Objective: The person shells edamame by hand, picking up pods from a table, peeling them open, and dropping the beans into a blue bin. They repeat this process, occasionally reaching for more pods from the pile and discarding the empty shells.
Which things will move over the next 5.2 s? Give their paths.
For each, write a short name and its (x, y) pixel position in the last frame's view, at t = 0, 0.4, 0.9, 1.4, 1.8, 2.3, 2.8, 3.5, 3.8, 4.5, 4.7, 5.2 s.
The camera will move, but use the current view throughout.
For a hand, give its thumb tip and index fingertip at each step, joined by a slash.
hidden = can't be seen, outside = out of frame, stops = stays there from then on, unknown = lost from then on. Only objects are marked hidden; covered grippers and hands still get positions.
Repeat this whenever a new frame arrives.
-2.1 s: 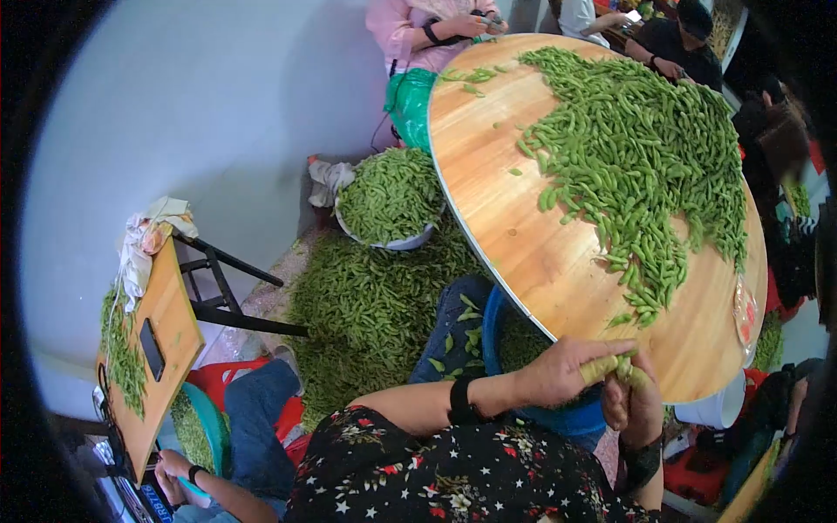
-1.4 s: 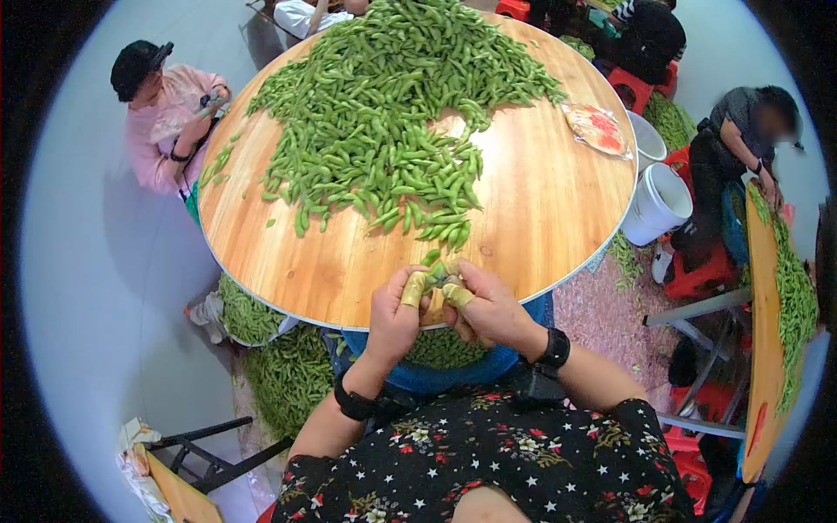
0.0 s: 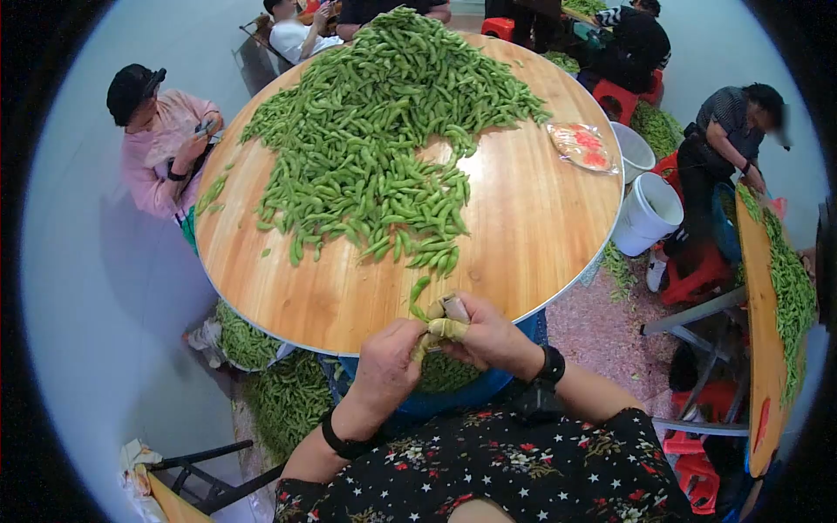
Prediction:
small metal shelling blade: (454, 309) (454, 312) (454, 315) (474, 267) (456, 282) (454, 307) (448, 315) (462, 293) (468, 283) (463, 329) (465, 342) hidden
green edamame pod: hidden hidden hidden (437, 216) (439, 266) (439, 302) (433, 312) (438, 325) (436, 293) (428, 334) (438, 350) hidden
left hand: (426, 339)/(425, 330) (341, 333)/(331, 313) (365, 193)/(369, 179) (425, 236)/(423, 217) (428, 292)/(430, 255) (430, 322)/(435, 289) (429, 329)/(430, 304) (426, 345)/(430, 319) (442, 316)/(432, 290) (428, 348)/(427, 338) (436, 369)/(433, 358) (380, 404)/(381, 381)
right hand: (430, 324)/(444, 329) (429, 379)/(424, 374) (450, 317)/(437, 313) (469, 273)/(451, 265) (452, 287)/(438, 277) (449, 311)/(436, 312) (442, 326)/(437, 327) (450, 332)/(450, 313) (450, 302)/(451, 298) (444, 342)/(440, 324) (445, 360)/(444, 350) (584, 486)/(558, 491)

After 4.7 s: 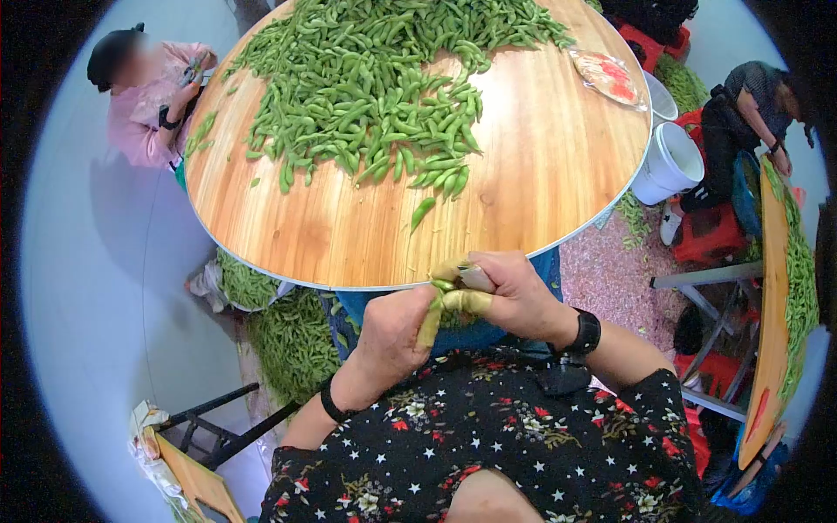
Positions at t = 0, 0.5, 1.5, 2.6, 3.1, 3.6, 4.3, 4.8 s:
small metal shelling blade: (475, 277) hidden hidden (572, 308) hidden hidden (470, 228) (464, 223)
green edamame pod: hidden hidden hidden hidden (424, 192) (398, 219) (453, 225) (445, 221)
left hand: (439, 307)/(436, 294) (378, 344)/(379, 318) (414, 304)/(409, 300) (424, 176)/(427, 160) (400, 224)/(405, 194) (392, 254)/(388, 212) (440, 254)/(447, 209) (439, 242)/(440, 225)
right hand: (450, 297)/(449, 285) (607, 477)/(577, 480) (670, 464)/(650, 461) (526, 365)/(520, 359) (471, 241)/(458, 244) (409, 241)/(406, 251) (466, 234)/(450, 228) (462, 236)/(452, 236)

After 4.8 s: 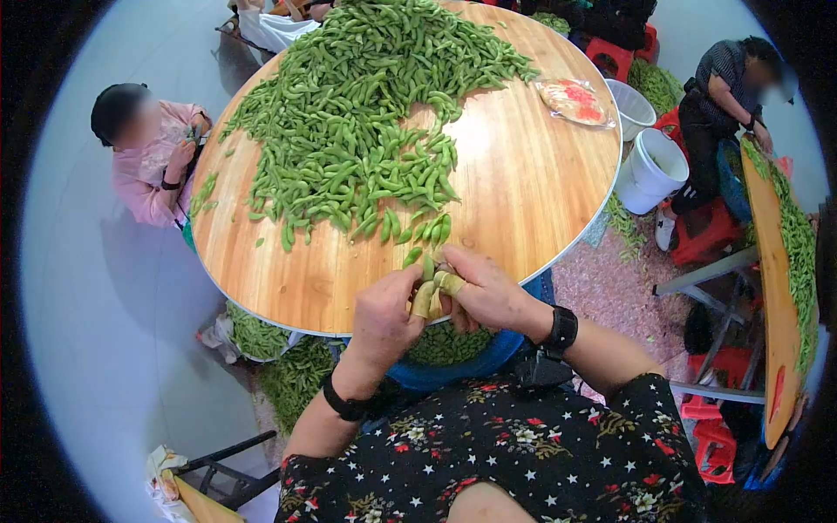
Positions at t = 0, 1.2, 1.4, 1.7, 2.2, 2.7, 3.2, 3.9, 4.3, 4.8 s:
small metal shelling blade: (445, 268) (441, 242) (453, 232) (470, 242) (454, 279) (449, 275) (451, 282) (442, 286) stops
green edamame pod: (428, 268) (424, 257) (398, 255) (340, 330) hidden hidden hidden hidden hidden hidden
green edamame pod: (412, 256) (412, 256) (412, 256) (412, 256) (412, 257) (433, 267) (439, 276) (428, 283) (432, 293) (432, 307)
left hand: (425, 286)/(424, 272) (417, 265)/(423, 252) (393, 261)/(404, 250) (340, 331)/(345, 324) (411, 271)/(405, 252) (420, 284)/(428, 257) (425, 295)/(434, 263) (414, 291)/(422, 288) (421, 317)/(428, 297) (424, 312)/(434, 294)
right hand: (444, 279)/(436, 280) (425, 256)/(431, 243) (437, 251)/(435, 246) (461, 255)/(455, 249) (440, 300)/(438, 291) (445, 280)/(441, 285) (446, 289)/(436, 287) (436, 293)/(438, 295) (439, 300)/(444, 285) (437, 299)/(438, 286)

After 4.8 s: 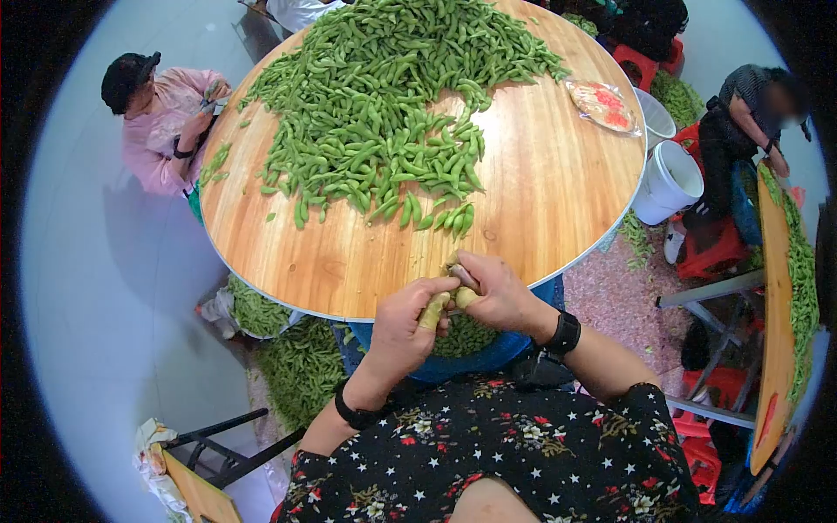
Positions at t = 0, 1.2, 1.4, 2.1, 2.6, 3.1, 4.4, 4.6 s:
small metal shelling blade: (462, 275) (452, 255) (458, 252) (462, 274) (455, 273) (469, 256) (450, 276) (457, 265)
green edamame pod: hidden (429, 238) (443, 242) (449, 267) (438, 264) (441, 276) (433, 269) (439, 265)
left hand: (443, 303)/(454, 285) (409, 264)/(409, 245) (434, 270)/(435, 244) (429, 280)/(441, 264) (431, 287)/(433, 272) (435, 286)/(437, 274) (423, 299)/(431, 271) (429, 302)/(436, 269)
right hand: (456, 291)/(458, 277) (446, 267)/(437, 264) (450, 259)/(439, 250) (458, 272)/(443, 275) (449, 279)/(451, 288) (446, 269)/(447, 263) (442, 288)/(443, 273) (448, 277)/(448, 261)

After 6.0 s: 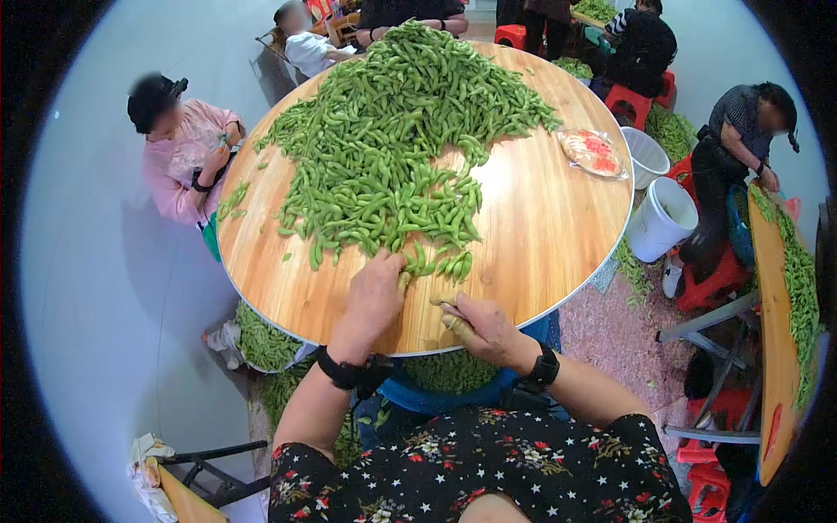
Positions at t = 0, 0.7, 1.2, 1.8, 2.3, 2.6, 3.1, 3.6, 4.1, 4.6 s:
small metal shelling blade: (450, 310) (454, 322) (463, 333) (468, 309) (445, 360) (458, 323) (457, 312) (467, 292) stops
green edamame pod: (396, 247) (435, 321) (449, 346) (451, 314) hidden hidden hidden hidden hidden hidden
green edamame pod: hidden hidden hidden hidden hidden hidden hidden (436, 246) (450, 279) (449, 283)
left hand: (404, 275)/(399, 267) (422, 330)/(422, 322) (436, 352)/(438, 343) (433, 326)/(440, 312) (366, 373)/(356, 364) (408, 247)/(406, 226) (402, 243)/(411, 229) (437, 254)/(438, 240) (435, 298)/(441, 275) (435, 307)/(444, 275)
right hand: (445, 320)/(442, 305) (460, 336)/(455, 322) (465, 340)/(465, 349) (453, 321)/(455, 316) (451, 369)/(448, 357) (446, 335)/(449, 327) (451, 320)/(444, 319) (462, 299)/(447, 294) (463, 293)/(451, 287) (457, 300)/(447, 290)

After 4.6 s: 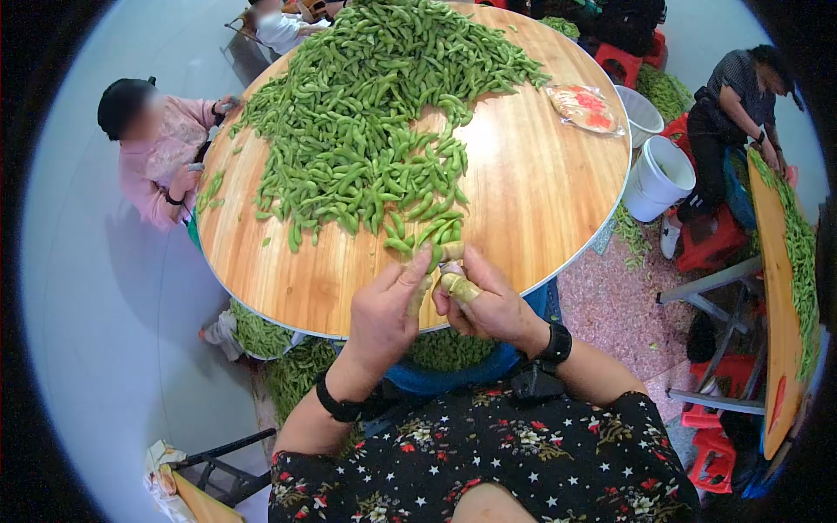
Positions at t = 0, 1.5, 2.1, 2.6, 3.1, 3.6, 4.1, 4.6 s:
small metal shelling blade: (451, 268) (451, 262) (451, 263) (450, 285) (460, 277) (458, 293) (456, 311) hidden
green edamame pod: (434, 256) (429, 295) (422, 289) (428, 293) (419, 282) (428, 297) (428, 326) hidden
left hand: (420, 284)/(427, 248) (419, 300)/(426, 298) (414, 302)/(418, 291) (412, 307)/(418, 288) (421, 295)/(420, 276) (422, 315)/(426, 298) (426, 336)/(423, 331) (350, 359)/(339, 334)
right hand: (444, 274)/(433, 263) (434, 293)/(444, 294) (431, 287)/(445, 290) (437, 295)/(444, 283) (439, 278)/(448, 278) (442, 296)/(441, 282) (435, 329)/(432, 324) outside

